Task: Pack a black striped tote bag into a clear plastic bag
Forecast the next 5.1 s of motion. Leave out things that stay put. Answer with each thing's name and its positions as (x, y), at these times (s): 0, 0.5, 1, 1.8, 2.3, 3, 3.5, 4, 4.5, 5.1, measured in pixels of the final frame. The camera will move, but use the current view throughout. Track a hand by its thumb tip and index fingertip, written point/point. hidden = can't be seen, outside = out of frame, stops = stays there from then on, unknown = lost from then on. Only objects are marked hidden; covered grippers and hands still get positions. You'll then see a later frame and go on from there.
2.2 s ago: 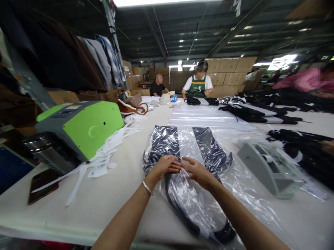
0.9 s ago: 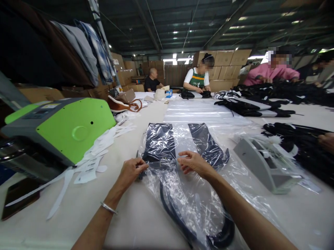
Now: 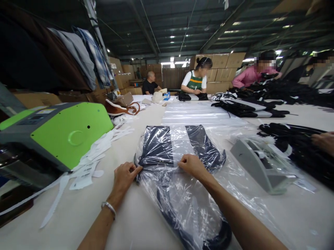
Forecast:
piece of clear tape: hidden hidden hidden hidden hidden (282, 166) (301, 188) (286, 197) (174, 163) (177, 166)
left hand: (140, 166)/(135, 172) (141, 166)/(136, 170) (141, 165)/(136, 168) (173, 176)/(176, 168) stops
right hand: (182, 164)/(182, 167) (181, 150)/(183, 162) (177, 165)/(183, 164) (178, 164)/(183, 163) (276, 153)/(274, 156) (283, 162)/(285, 168) (302, 186)/(309, 193) (285, 196)/(290, 200) (175, 166)/(175, 161) (180, 164)/(186, 159)

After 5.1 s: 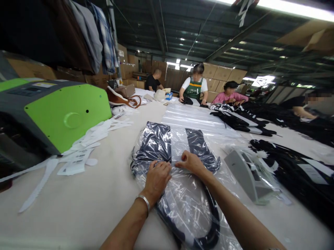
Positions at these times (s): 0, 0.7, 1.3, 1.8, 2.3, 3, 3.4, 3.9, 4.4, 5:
black striped tote bag in clear plastic bag: (177, 168) (181, 169) (180, 169) (176, 165) (177, 171) (175, 169) (178, 169) (172, 164) (171, 157) (172, 154)
left hand: (170, 176)/(173, 169) (148, 158)/(144, 150) (142, 152)/(136, 145) (165, 171)/(169, 170) (169, 234)/(173, 234) (167, 208)/(170, 206) (160, 224)/(158, 230) (147, 230)/(145, 232) (146, 206)/(141, 214) (169, 154)/(168, 155)
right hand: (178, 164)/(184, 161) (207, 152)/(213, 146) (208, 161)/(214, 168) (218, 203)/(216, 205) (223, 244)/(214, 244) outside outside/(210, 234) (187, 181)/(186, 183) (171, 158)/(173, 162) (167, 156)/(169, 160)

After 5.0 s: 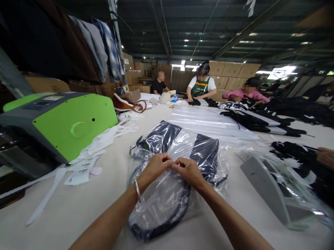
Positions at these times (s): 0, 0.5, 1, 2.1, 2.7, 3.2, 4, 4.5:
piece of clear tape: hidden hidden hidden hidden (331, 211) (242, 184) (166, 160) (168, 158)
left hand: (173, 162)/(172, 163) (168, 161)/(169, 164) (167, 160)/(168, 162) (167, 161)/(166, 161) stops
right hand: (171, 165)/(174, 168) (189, 170)/(193, 177) (189, 171)/(192, 174) (315, 199)/(309, 206) (332, 208)/outside unknown

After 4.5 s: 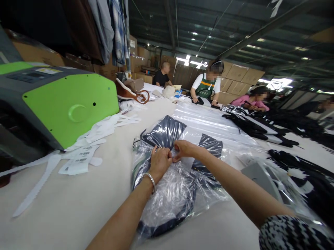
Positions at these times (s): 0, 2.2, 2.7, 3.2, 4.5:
black striped tote bag in clear plastic bag: (176, 161) (183, 162) (179, 167) (172, 162) (178, 159)
piece of clear tape: hidden (315, 240) (172, 163) (161, 150) hidden
left hand: (170, 158)/(171, 158) (174, 159)/(173, 159) (154, 154)/(155, 154) (139, 161)/(139, 160) (147, 137)/(141, 140)
right hand: (176, 160)/(176, 149) (318, 243)/(316, 247) (177, 171)/(179, 169) (169, 162)/(166, 150) (225, 156)/(223, 154)

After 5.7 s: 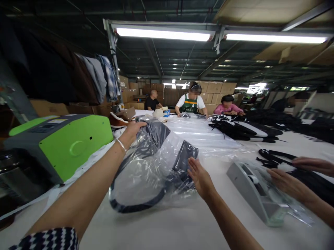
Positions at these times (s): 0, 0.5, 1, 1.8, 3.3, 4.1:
black striped tote bag in clear plastic bag: (159, 160) (169, 170) (164, 194) (162, 184) (161, 181) (156, 186)
left hand: (149, 120)/(148, 122) (196, 193)/(199, 197) (177, 245)/(181, 247) (201, 228)/(205, 211) (202, 220)/(209, 213) (200, 212)/(204, 206)
right hand: (197, 157)/(190, 155) (236, 166)/(217, 166) (227, 188)/(228, 190) (223, 229)/(221, 226) (214, 215)/(214, 205) (205, 205)/(209, 202)

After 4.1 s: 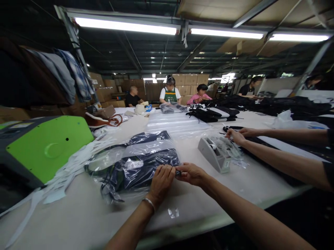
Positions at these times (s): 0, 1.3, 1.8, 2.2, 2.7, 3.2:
black striped tote bag in clear plastic bag: (137, 164) (140, 156) (141, 157) (141, 159) (137, 163) (134, 161)
piece of clear tape: hidden hidden (232, 158) (209, 164) (176, 173) (178, 174)
right hand: (175, 168)/(179, 166) (219, 151)/(222, 150) (231, 158)/(235, 155) unknown

